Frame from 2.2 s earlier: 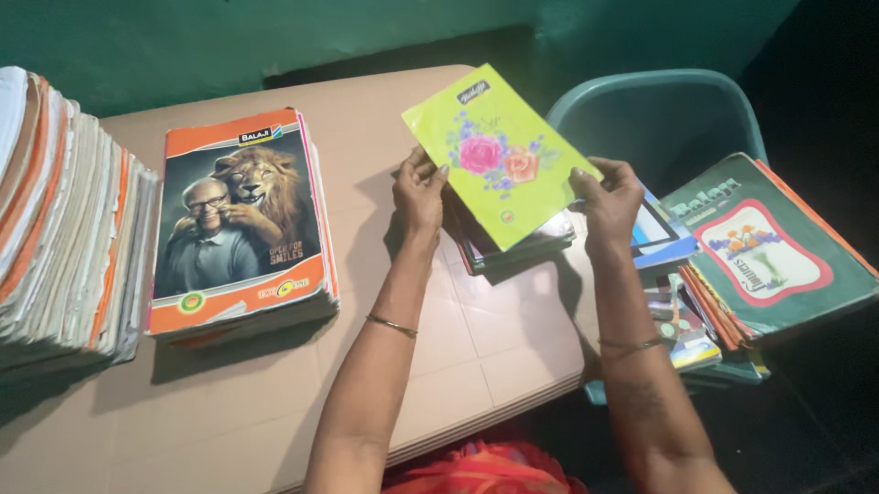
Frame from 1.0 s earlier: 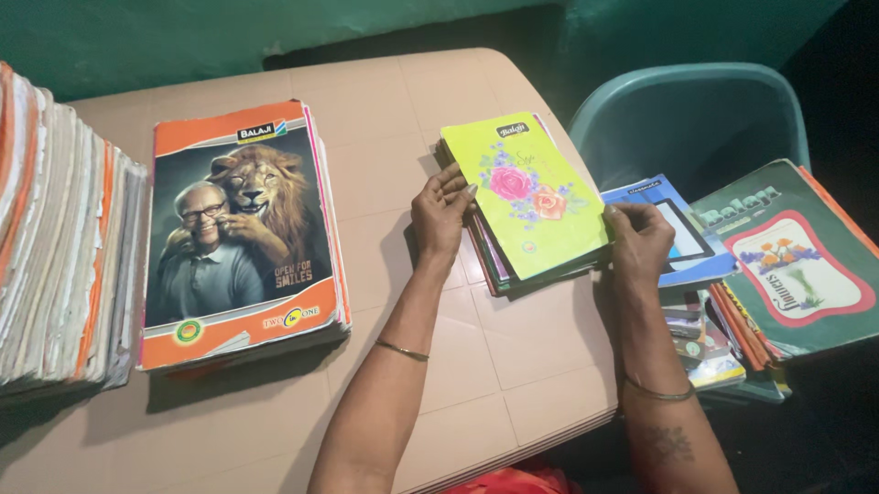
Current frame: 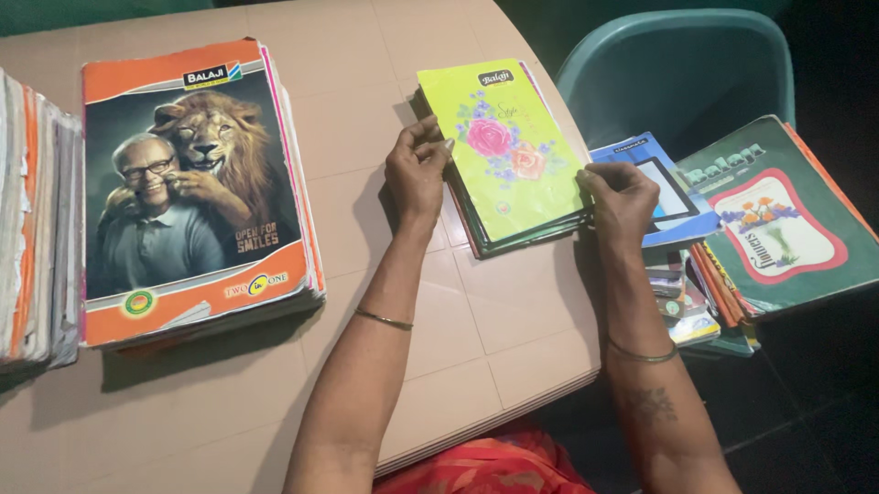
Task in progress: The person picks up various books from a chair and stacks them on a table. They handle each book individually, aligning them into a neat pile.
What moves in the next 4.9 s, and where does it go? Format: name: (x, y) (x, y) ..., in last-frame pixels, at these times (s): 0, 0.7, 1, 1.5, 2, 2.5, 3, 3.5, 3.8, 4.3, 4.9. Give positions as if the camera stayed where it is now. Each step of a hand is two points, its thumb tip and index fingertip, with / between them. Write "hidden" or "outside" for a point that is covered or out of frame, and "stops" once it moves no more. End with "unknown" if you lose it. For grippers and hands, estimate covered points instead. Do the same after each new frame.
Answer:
left hand: (448, 145)/(433, 123) (431, 92)/(425, 83) (497, 54)/(474, 73) (500, 72)/(477, 79) (503, 73)/(481, 67) (411, 119)/(400, 106) (439, 118)/(427, 91) (410, 123)/(430, 92) (377, 140)/(390, 113) (453, 127)/(420, 100) (457, 132)/(417, 114)
right hand: (584, 173)/(589, 168) (552, 248)/(561, 175) (550, 255)/(524, 179) (546, 234)/(521, 187) (535, 238)/(519, 189) (630, 99)/(589, 96) (604, 92)/(561, 89) (602, 92)/(555, 91) (604, 93)/(560, 92) (594, 91)/(549, 91) (585, 82)/(539, 85)

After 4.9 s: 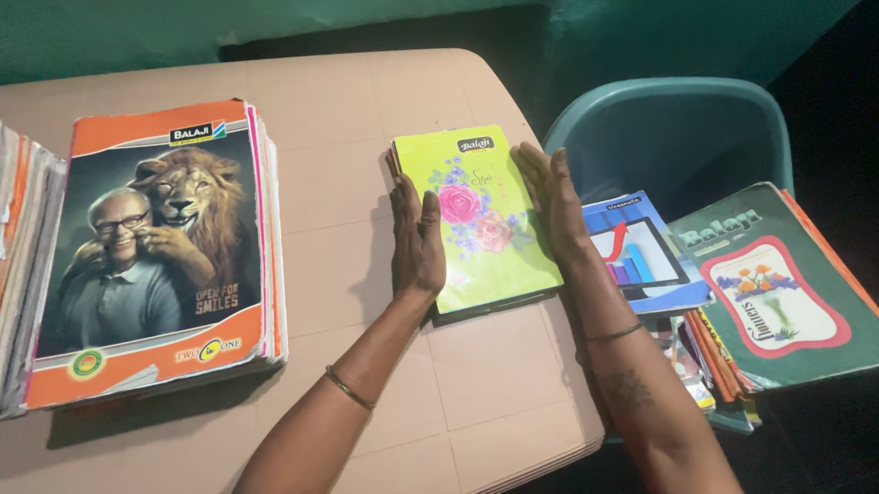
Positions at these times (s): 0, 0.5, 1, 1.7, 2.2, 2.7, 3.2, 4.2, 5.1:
left hand: (432, 198)/(397, 174) (366, 197)/(382, 163) (414, 197)/(392, 157) (447, 221)/(403, 172) (450, 223)/(408, 175) (448, 230)/(405, 185) (374, 176)/(361, 157) (430, 192)/(395, 159) (465, 230)/(426, 182)
right hand: (564, 154)/(524, 149) (584, 159)/(540, 146) (574, 157)/(533, 147) (569, 154)/(528, 147) (566, 155)/(527, 149) (549, 174)/(541, 149) (562, 136)/(529, 130) (551, 125)/(510, 126) (559, 126)/(509, 126)

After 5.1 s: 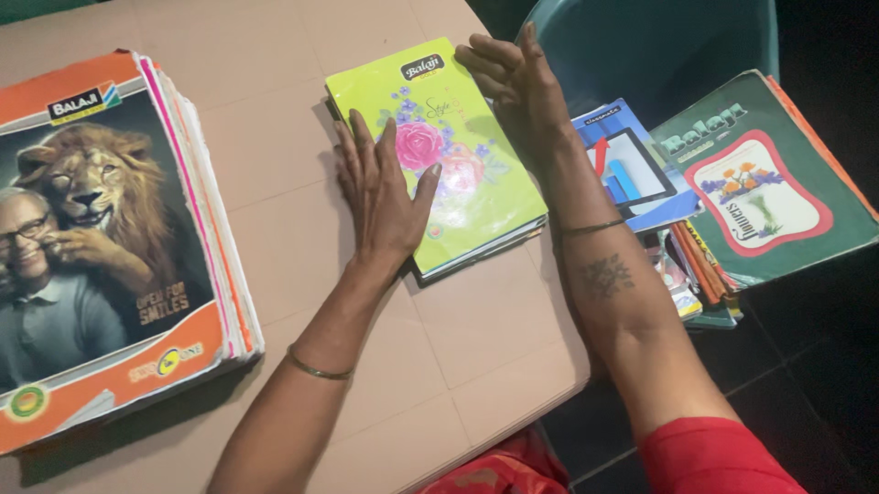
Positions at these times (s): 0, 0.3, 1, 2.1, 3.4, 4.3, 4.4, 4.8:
lime green notebook with roses: (435, 154) (440, 161) (425, 167) (438, 176) (440, 169) (434, 165) stops
stack of small notebooks: (435, 167) (438, 175) (423, 182) (435, 193) (440, 184) (432, 179) stops
left hand: (438, 172)/(387, 120) (511, 256)/(480, 179) (481, 267)/(480, 217) (432, 171)/(392, 120) (429, 189)/(362, 136) (490, 230)/(460, 161) (491, 230)/(459, 160) (495, 229)/(447, 168)
right hand: (533, 33)/(475, 42) (541, 34)/(480, 44) (363, 65)/(384, 38) (548, 48)/(512, 48) (545, 86)/(492, 84) (528, 92)/(482, 87) (528, 90)/(481, 86) (430, 139)/(415, 120)

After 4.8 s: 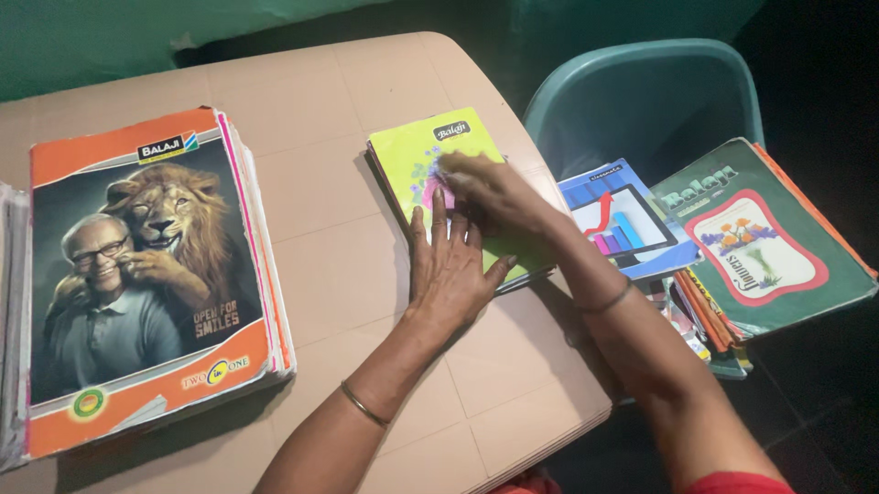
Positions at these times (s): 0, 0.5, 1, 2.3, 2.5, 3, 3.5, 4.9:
lime green notebook with roses: (461, 203) (451, 206) (451, 201) (475, 209) (482, 206) (503, 220) stops
stack of small notebooks: (460, 215) (448, 217) (448, 213) (468, 218) (475, 215) (499, 229) stops
left hand: (515, 256)/(471, 204) (513, 258)/(471, 208) (508, 260)/(465, 212) (487, 237)/(450, 195) (489, 234)/(450, 197) (590, 276)/(558, 223) (625, 327)/(625, 280) (630, 347)/(631, 330)
right hand: (459, 179)/(443, 163) (410, 176)/(408, 132) (418, 159)/(441, 121) (487, 257)/(523, 211) (487, 264)/(528, 215) (584, 305)/(603, 272) (609, 346)/(640, 307) (627, 382)/(616, 377)

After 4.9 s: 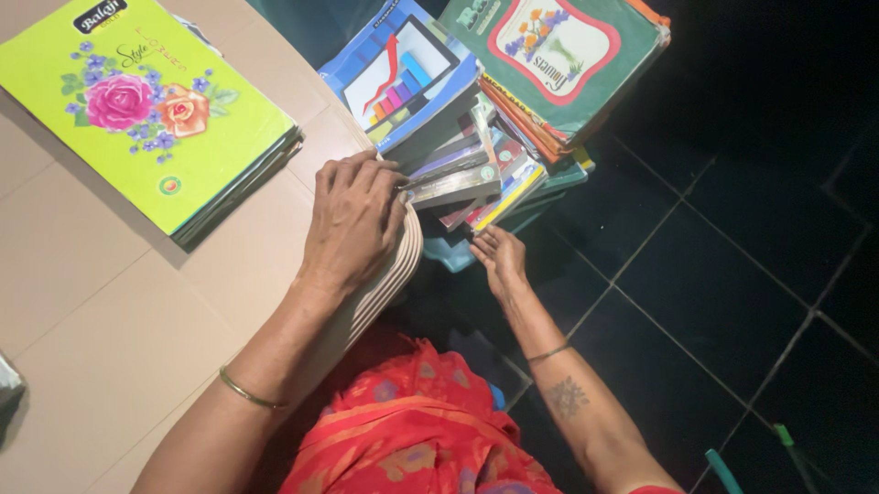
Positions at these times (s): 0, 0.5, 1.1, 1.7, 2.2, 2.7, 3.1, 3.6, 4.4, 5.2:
left hand: (402, 199)/(401, 179) (402, 206)/(402, 183) (402, 208)/(400, 187) (408, 207)/(406, 187) (415, 203)/(408, 183) (414, 201)/(406, 184) (421, 212)/(406, 201) (441, 200)/(447, 183) (425, 179)/(430, 153) (430, 195)/(433, 167)
right hand: (495, 228)/(486, 228) (496, 221)/(511, 212) (493, 172)/(502, 173) (507, 139)/(485, 145) (484, 66)/(479, 81) (458, 31)/(464, 63) (442, 35)/(453, 70) (435, 43)/(438, 49) (489, 115)/(473, 138) (452, 168)/(448, 163)

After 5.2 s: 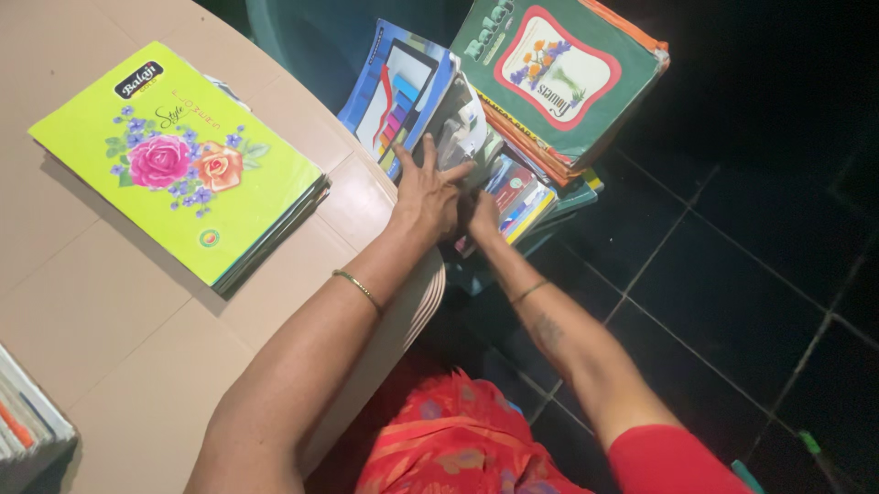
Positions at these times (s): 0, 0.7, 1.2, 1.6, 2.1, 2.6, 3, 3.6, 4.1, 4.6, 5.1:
bunch of notebooks with dark green Flowers cover: (558, 69) (558, 69) (558, 69) (558, 69) (557, 61) (557, 62) (560, 48) (568, 36) (561, 44) (594, 24) (540, 45)
left hand: (448, 224)/(449, 196) (457, 211)/(468, 193) (464, 198)/(468, 187) (463, 180)/(467, 173) (464, 179)/(467, 167) (467, 176)/(471, 161) (467, 182)/(471, 163) (471, 184)/(465, 171) (458, 176)/(459, 164) (458, 178)/(455, 168) (481, 173)/(459, 179)
right hand: (468, 194)/(463, 189) (427, 234)/(427, 212) (494, 221)/(492, 214) (568, 180)/(574, 168) (570, 169)/(580, 159) (567, 138)/(569, 142) (579, 111)/(578, 113) (604, 92)/(621, 94) (585, 91)/(589, 77) (654, 73)/(659, 52) (620, 126)/(617, 97)

